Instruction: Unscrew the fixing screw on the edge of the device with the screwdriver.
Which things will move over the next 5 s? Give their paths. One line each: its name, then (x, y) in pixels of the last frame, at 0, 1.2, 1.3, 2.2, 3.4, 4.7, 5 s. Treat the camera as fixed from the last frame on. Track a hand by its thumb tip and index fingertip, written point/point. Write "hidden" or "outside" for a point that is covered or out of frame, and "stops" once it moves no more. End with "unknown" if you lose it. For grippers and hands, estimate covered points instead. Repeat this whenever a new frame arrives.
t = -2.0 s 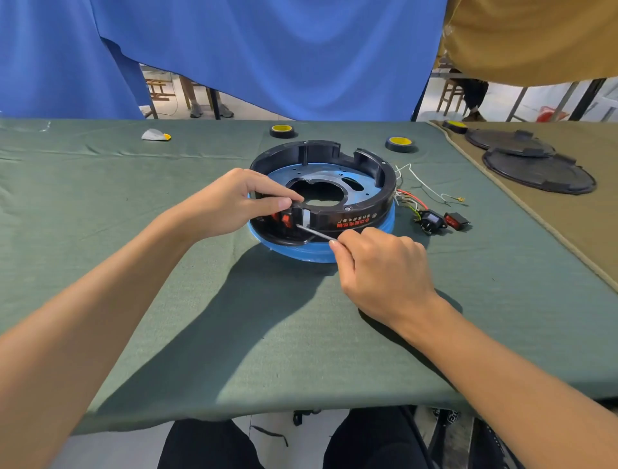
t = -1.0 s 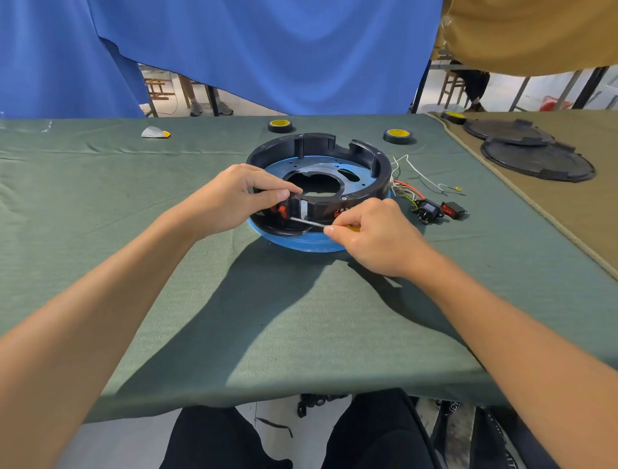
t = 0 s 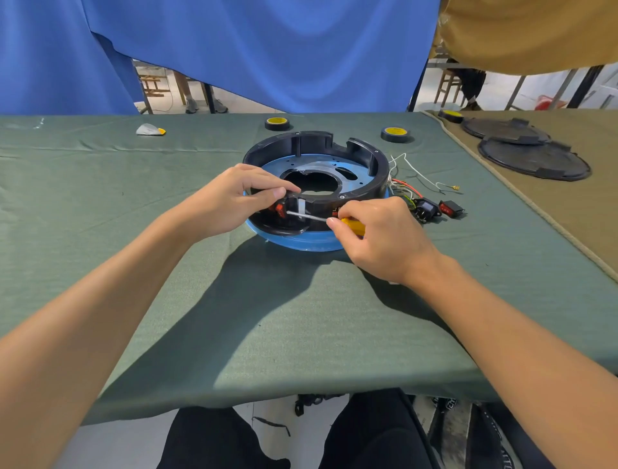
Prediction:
round black and blue appliance housing: (316, 190) (293, 184) (290, 183) (276, 186) (274, 185) (299, 197) (279, 208)
yellow-handled screwdriver: (338, 222) (331, 210) (328, 207) (334, 218) (315, 206) (400, 163) (346, 182)
red and black rocker switch: (280, 208) (278, 204) (279, 203) (285, 208) (300, 211) (407, 213) (407, 213)
red and black rocker switch: hidden hidden hidden (271, 209) hidden (266, 221) hidden
left hand: (284, 188)/(302, 190) (279, 178)/(294, 188) (279, 174)/(290, 184) (287, 180)/(291, 184) (296, 180)/(295, 194) (292, 171)/(262, 209) (248, 167)/(256, 192)
right hand: (329, 217)/(342, 225) (322, 205)/(334, 225) (322, 203)/(333, 221) (329, 216)/(338, 232) (280, 214)/(299, 212) (381, 157)/(392, 168) (333, 176)/(332, 180)

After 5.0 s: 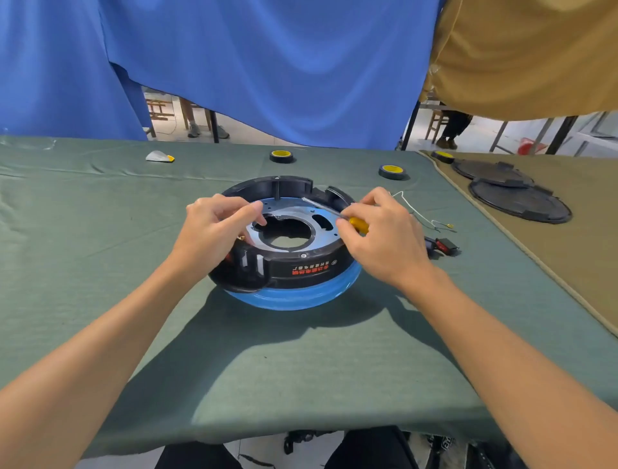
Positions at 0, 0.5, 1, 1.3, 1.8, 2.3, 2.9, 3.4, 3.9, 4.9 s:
round black and blue appliance housing: (287, 242) (273, 259) (299, 284) (303, 285) (304, 284) (305, 284) (305, 283) (305, 282) (307, 278) (302, 251)
yellow-handled screwdriver: (351, 219) (284, 252) (283, 232) (293, 234) (290, 235) (283, 236) (279, 240) (280, 239) (275, 237) (380, 200)
left hand: (261, 203)/(266, 225) (230, 202)/(228, 207) (251, 196)/(266, 210) (239, 181)/(258, 206) (238, 210)/(249, 232) (238, 210)/(250, 231) (239, 211)/(246, 232) (239, 210)/(251, 230) (240, 209)/(245, 232) (225, 210)/(243, 187)
right hand: (338, 213)/(337, 217) (267, 250)/(283, 264) (267, 234)/(267, 242) (279, 235)/(273, 239) (281, 233)/(270, 236) (281, 233)/(268, 241) (279, 237)/(277, 254) (278, 235)/(285, 248) (279, 235)/(272, 249) (377, 190)/(367, 204)

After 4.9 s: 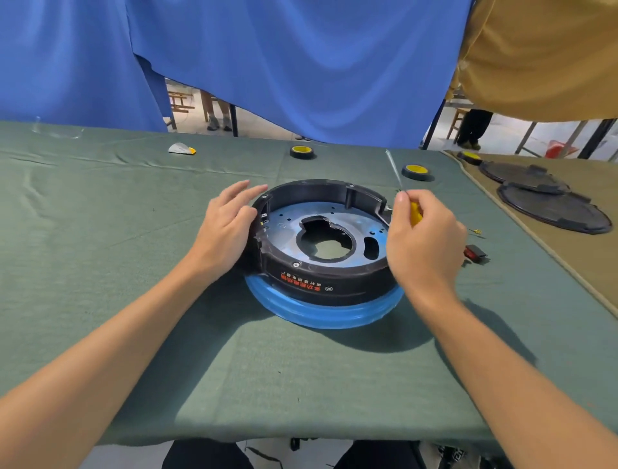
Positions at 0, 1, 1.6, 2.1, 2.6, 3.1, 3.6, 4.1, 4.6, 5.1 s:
round black and blue appliance housing: (323, 251) (319, 225) (324, 225) (323, 226) (323, 225) (321, 226) (313, 223) stops
yellow-handled screwdriver: (409, 202) (386, 182) (353, 272) (358, 258) (361, 255) (356, 240) (358, 240) (361, 252) (358, 250) (361, 254)
left hand: (247, 206)/(265, 183) (287, 225)/(294, 222) (316, 221)/(316, 236) (307, 217)/(281, 240) (307, 215)/(286, 244) (305, 216)/(287, 246) (301, 211)/(285, 243) (303, 210)/(288, 241) (304, 211)/(293, 240) (303, 212)/(285, 245)
right hand: (407, 192)/(395, 206) (389, 186)/(390, 197) (354, 267)/(360, 279) (344, 256)/(363, 265) (351, 262)/(358, 256) (366, 199)/(379, 238) (370, 200)/(385, 239) (377, 216)/(384, 254) (370, 214)/(379, 256) (358, 218)/(381, 262)

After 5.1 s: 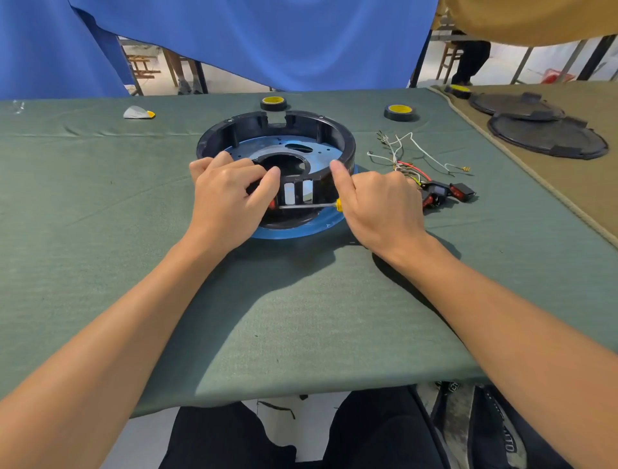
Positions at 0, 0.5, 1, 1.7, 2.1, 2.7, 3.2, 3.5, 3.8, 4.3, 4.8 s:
round black and blue appliance housing: (279, 174) (279, 174) (279, 174) (277, 173) (280, 170) (285, 171) (285, 167) (254, 171) (232, 186) (206, 208) (200, 214)
yellow-handled screwdriver: (338, 205) (337, 204) (336, 192) (332, 177) (324, 166) (283, 149) (315, 188) (348, 199) (340, 224) (336, 227) (308, 219)
red and black rocker switch: (272, 204) (268, 203) (271, 203) (271, 202) (264, 198) (255, 195) (248, 192) (282, 192) (296, 193) (299, 182) (297, 182)
left hand: (269, 164)/(253, 203) (271, 165)/(259, 202) (269, 165)/(261, 201) (268, 164)/(255, 202) (267, 163)/(253, 199) (255, 160)/(240, 192) (262, 160)/(251, 189) (281, 162)/(254, 194) (284, 197)/(290, 203) (293, 170)/(283, 151) (281, 158)/(296, 153)
right hand: (331, 164)/(361, 211) (323, 204)/(334, 214) (312, 186)/(357, 204) (306, 173)/(362, 177) (299, 169)/(358, 161) (261, 160)/(311, 135) (292, 194)/(334, 186) (317, 192)/(353, 202) (325, 223)/(337, 240) (323, 218)/(326, 238) (305, 217)/(312, 235)

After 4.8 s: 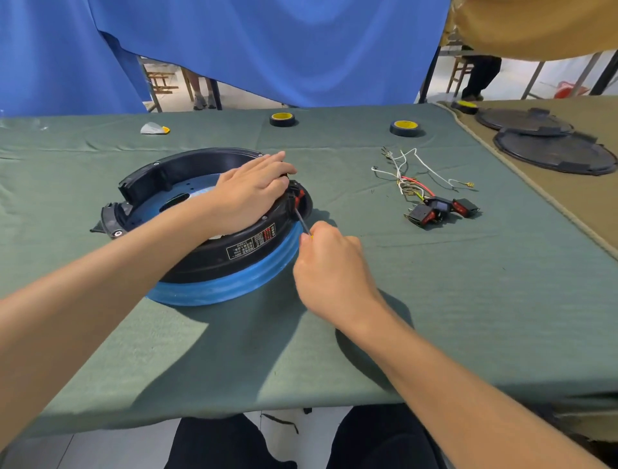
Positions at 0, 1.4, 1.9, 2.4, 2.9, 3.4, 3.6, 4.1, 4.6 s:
round black and blue appliance housing: (206, 226) (195, 235) (202, 232) (208, 232) (226, 276) (240, 282) (255, 289) (260, 293) (266, 291)
yellow-handled screwdriver: (308, 233) (310, 177) (376, 187) (307, 205) (326, 179) (306, 203) (304, 201) (298, 203) (292, 201)
red and black rocker switch: (298, 197) (293, 185) (364, 206) (374, 210) hidden hidden hidden hidden hidden
left hand: (284, 173)/(299, 168) (278, 172)/(277, 162) (299, 187)/(286, 159) (258, 180)/(266, 152) (266, 187)/(262, 160) (266, 181)/(279, 170) (268, 186)/(279, 183) (265, 189)/(279, 182) (264, 187)/(278, 178)
right hand: (306, 231)/(311, 249) (288, 190)/(289, 179) (361, 198)/(360, 199) (256, 195)/(308, 237) (299, 207)/(293, 194) (295, 199)/(303, 201) (307, 200)/(307, 198) (302, 203)/(306, 203) (306, 209)/(309, 214)

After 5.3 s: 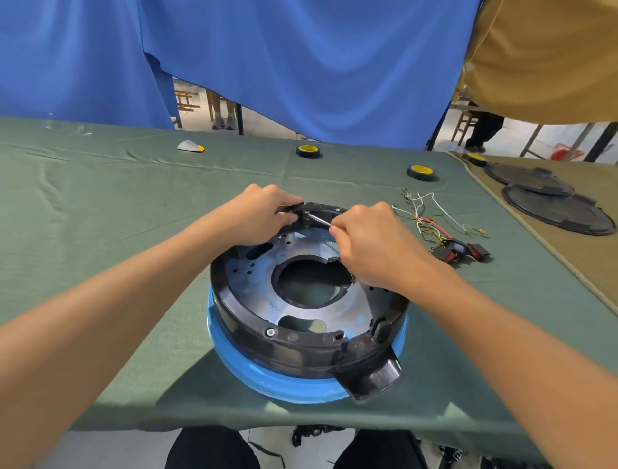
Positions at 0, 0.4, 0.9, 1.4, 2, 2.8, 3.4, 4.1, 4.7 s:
round black and blue appliance housing: (307, 300) (309, 300) (309, 299) (322, 287) (344, 256) (334, 225) (345, 224) (343, 223) (338, 220)
yellow-handled screwdriver: (331, 226) (328, 225) (328, 225) (329, 217) (361, 226) (402, 202) (354, 268) (330, 252) (349, 245)
left hand: (295, 209)/(306, 211) (298, 209)/(309, 195) (295, 208)/(310, 200) (290, 206)/(303, 204) (296, 204)/(286, 194) (298, 235)/(293, 210) (290, 222)/(300, 210) (296, 214)/(310, 215) (295, 216)/(308, 210)
right hand: (332, 223)/(352, 243) (335, 219)/(345, 244) (334, 227)/(345, 244) (333, 222)/(342, 230) (353, 219)/(347, 217) (397, 196)/(400, 192) (345, 257)/(357, 276) (335, 256)/(352, 275) (332, 234)/(364, 255)

